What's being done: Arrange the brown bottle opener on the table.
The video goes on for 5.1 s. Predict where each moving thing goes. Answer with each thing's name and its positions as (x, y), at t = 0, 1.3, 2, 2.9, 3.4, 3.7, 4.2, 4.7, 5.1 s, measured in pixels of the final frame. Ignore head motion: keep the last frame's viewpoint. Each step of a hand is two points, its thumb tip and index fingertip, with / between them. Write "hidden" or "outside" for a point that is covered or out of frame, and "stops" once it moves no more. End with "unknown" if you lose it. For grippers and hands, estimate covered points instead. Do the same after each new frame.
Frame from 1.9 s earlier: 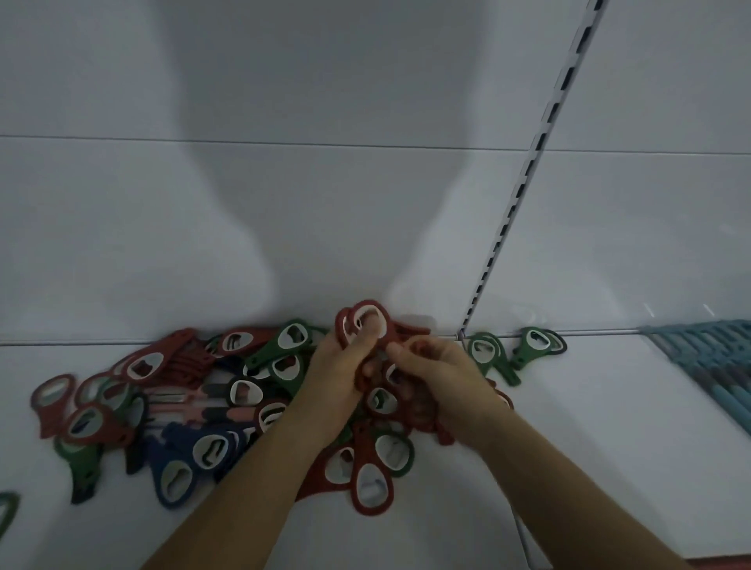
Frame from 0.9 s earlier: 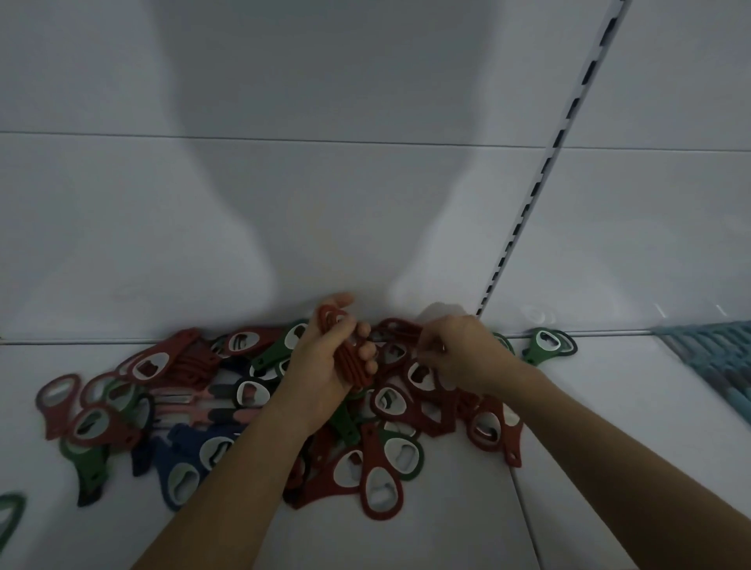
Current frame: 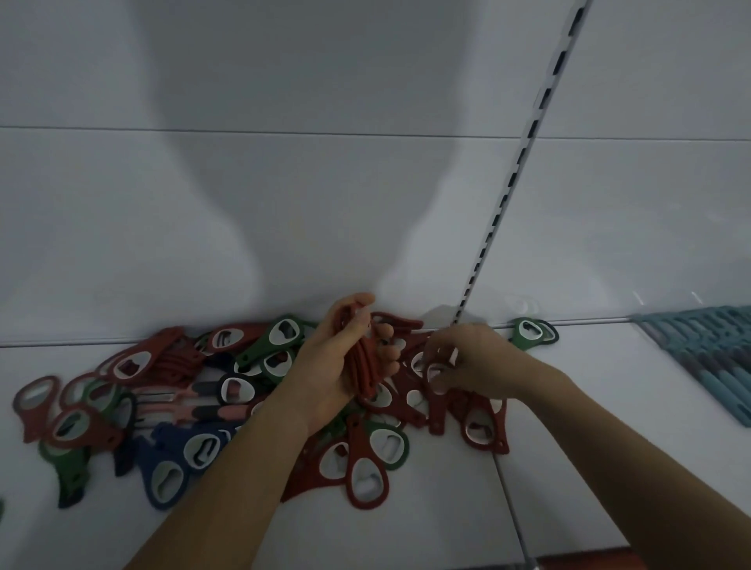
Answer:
stack of red-brown bottle openers: (361, 351) (355, 358) (325, 352) (390, 339) (469, 379) (641, 394) (660, 398) (668, 407) (676, 413)
left hand: (373, 315)/(383, 299) (375, 332)/(386, 306) (343, 331)/(344, 299) (384, 305)/(394, 292) (467, 284)/(490, 281) (583, 328)/(571, 327) (606, 393)/(602, 369) stops
right hand: (432, 384)/(428, 363) (401, 314)/(406, 287) (415, 345)/(403, 332) (375, 377)/(396, 303) (446, 371)/(460, 318) (617, 381)/(632, 342) (669, 415)/(644, 380) (661, 413)/(631, 377) (643, 414)/(631, 371)

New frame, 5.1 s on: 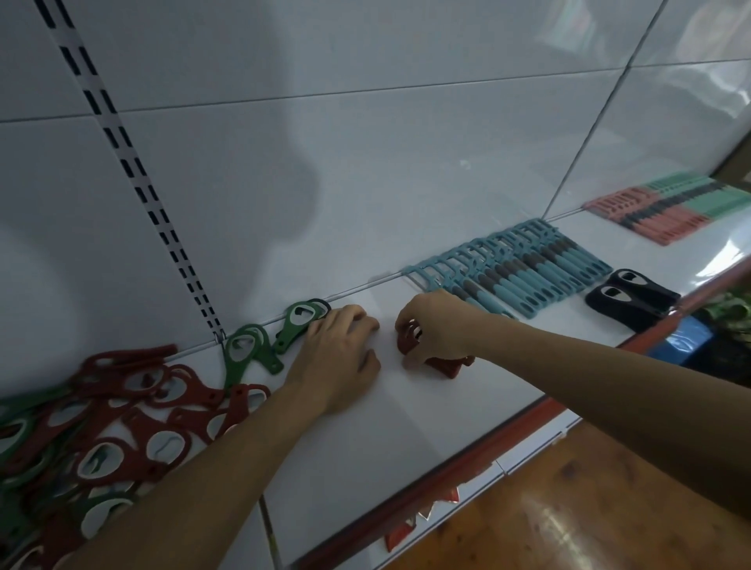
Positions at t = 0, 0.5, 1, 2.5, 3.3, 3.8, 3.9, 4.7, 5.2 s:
stack of red-brown bottle openers: (429, 350) (429, 346) (427, 348) (676, 274) (656, 278) (655, 279) (658, 277) hidden hidden
left hand: (368, 353)/(371, 329) (368, 352)/(371, 328) (368, 353)/(371, 329) (588, 294)/(591, 283) (612, 258)/(610, 255) (607, 260)/(603, 259) (600, 257)/(593, 257) (307, 376)/(271, 344) (167, 463)/(168, 425)
right hand: (402, 363)/(395, 324) (417, 350)/(402, 306) (414, 363)/(397, 332) (654, 278)/(636, 252) (645, 285)/(635, 271) (646, 288)/(632, 268) (651, 286)/(626, 261) (409, 322)/(378, 296) (224, 449)/(215, 396)

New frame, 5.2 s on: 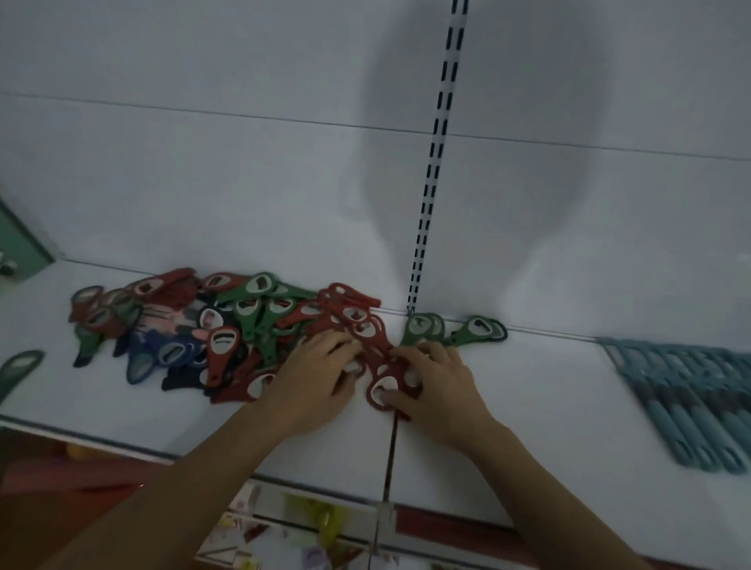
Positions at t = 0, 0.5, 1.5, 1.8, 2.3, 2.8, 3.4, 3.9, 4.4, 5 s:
stack of red-brown bottle openers: hidden (382, 377) (338, 354) (353, 321) (332, 308) (315, 293) (271, 288) (275, 283) (264, 325) (266, 316)
left hand: (349, 374)/(357, 351) (395, 341)/(407, 347) (363, 346)/(364, 325) (362, 304)/(372, 301) (347, 298)/(346, 294) (325, 297)/(327, 276) (296, 285)/(296, 263) (296, 272)/(302, 283) (286, 313)/(299, 291) (279, 293)/(283, 276)
right hand: (384, 389)/(393, 350) (412, 330)/(423, 333) (430, 381)/(433, 382) (375, 330)/(374, 338) (346, 327)/(356, 321) (355, 299)/(354, 299) (341, 329)/(342, 307) (333, 298)/(326, 301) (311, 355)/(329, 340) (336, 324)/(332, 329)

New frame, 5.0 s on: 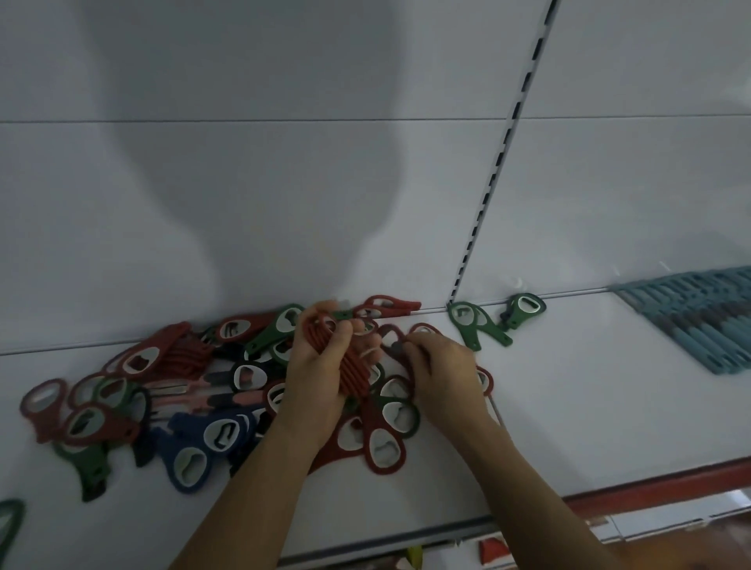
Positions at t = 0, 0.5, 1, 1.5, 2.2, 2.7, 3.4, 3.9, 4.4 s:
stack of red-brown bottle openers: (341, 356) (347, 357) (360, 354) (367, 355) (370, 374) (354, 365) (403, 331) (567, 370) (706, 347)
red-brown bottle opener: hidden (411, 360) (422, 369) (434, 379) (415, 346) hidden hidden hidden hidden
left hand: (350, 326)/(345, 305) (337, 313)/(347, 305) (373, 334)/(367, 306) (381, 328)/(379, 308) (378, 320)/(411, 330) (372, 337)/(371, 311) (422, 302)/(409, 288) (559, 314)/(593, 295) (633, 308)/(631, 298)
right hand: (407, 342)/(399, 348) (397, 362)/(413, 342) (412, 389)/(411, 336) (437, 381)/(432, 365) (418, 335)/(407, 328) (417, 326)/(417, 321) (401, 374)/(428, 341) (530, 378)/(544, 326) (717, 326)/(695, 297)

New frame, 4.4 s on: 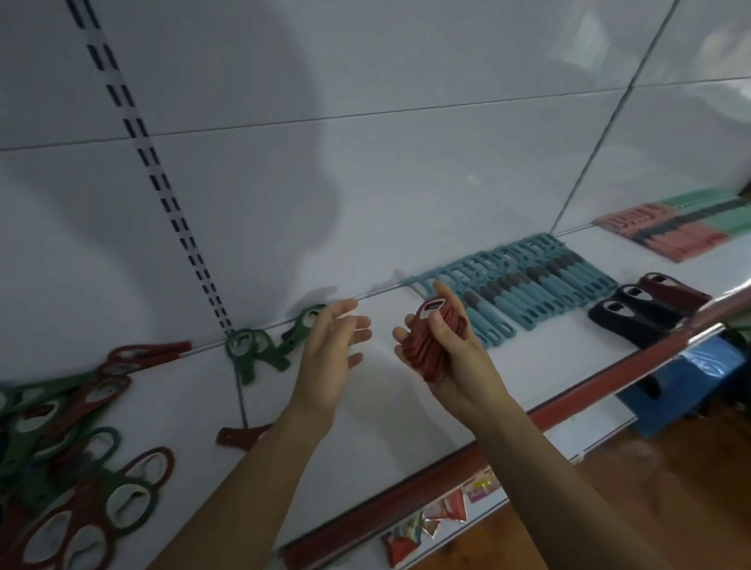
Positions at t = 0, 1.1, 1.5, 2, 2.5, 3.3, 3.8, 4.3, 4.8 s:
stack of red-brown bottle openers: (432, 337) outside (693, 275) (692, 276) (694, 276) (693, 278) (689, 280) (703, 277) hidden
left hand: (356, 314)/(363, 302) (649, 246)/(649, 253) (614, 263)/(616, 248) (614, 265)/(615, 248) (613, 267)/(617, 247) (627, 270)/(620, 246) (632, 268)/(625, 244) (628, 249)/(619, 228) (476, 286)/(429, 254)
right hand: (430, 316)/(426, 288) (715, 259)/(710, 237) (679, 280)/(660, 270) (679, 285)/(655, 262) (679, 286)/(658, 269) (680, 289)/(656, 272) (677, 290)/(655, 273) (691, 268)/(671, 240) (528, 284)/(500, 252)

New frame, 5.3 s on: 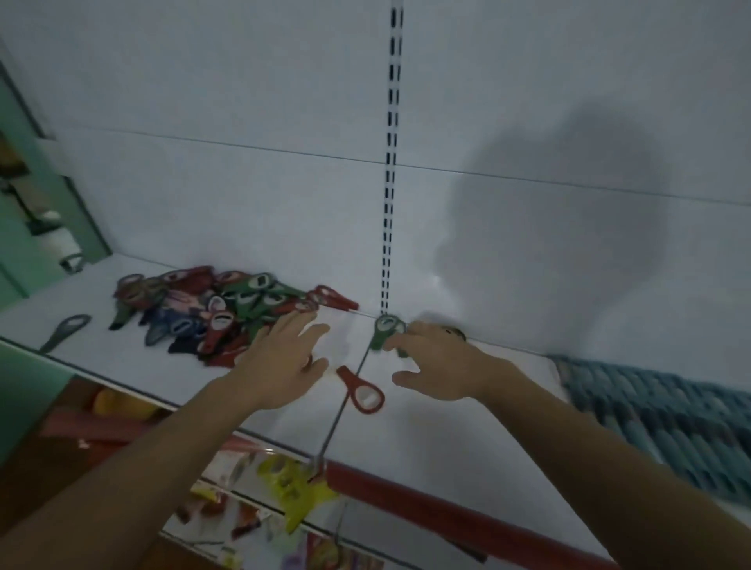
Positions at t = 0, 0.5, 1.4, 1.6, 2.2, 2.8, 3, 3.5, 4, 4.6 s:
stack of red-brown bottle openers: hidden hidden (300, 329) (294, 312) (215, 290) (220, 311) (193, 313) (220, 322) (165, 324) (204, 317)
red-brown bottle opener: (361, 391) (351, 343) (351, 338) (343, 339) hidden hidden hidden hidden hidden hidden
green bottle opener: hidden (284, 374) (289, 363) (284, 376) (284, 376) (284, 376) (276, 343) hidden hidden hidden
left hand: (329, 357)/(325, 328) (297, 371)/(307, 343) (324, 326)/(305, 330) (307, 284)/(309, 296) (224, 280)/(227, 267) (228, 299)/(231, 292) (196, 297)/(202, 283) (221, 321)/(235, 298) (179, 327)/(190, 285) (207, 277)/(223, 285)
right hand: (391, 373)/(387, 343) (349, 349)/(346, 344) (351, 343)/(346, 326) (348, 337)/(347, 322) (269, 358)/(233, 342) (241, 327)/(240, 326) (220, 359)/(227, 340) (243, 329)/(241, 328) (234, 349)/(227, 328) (221, 312)/(211, 300)

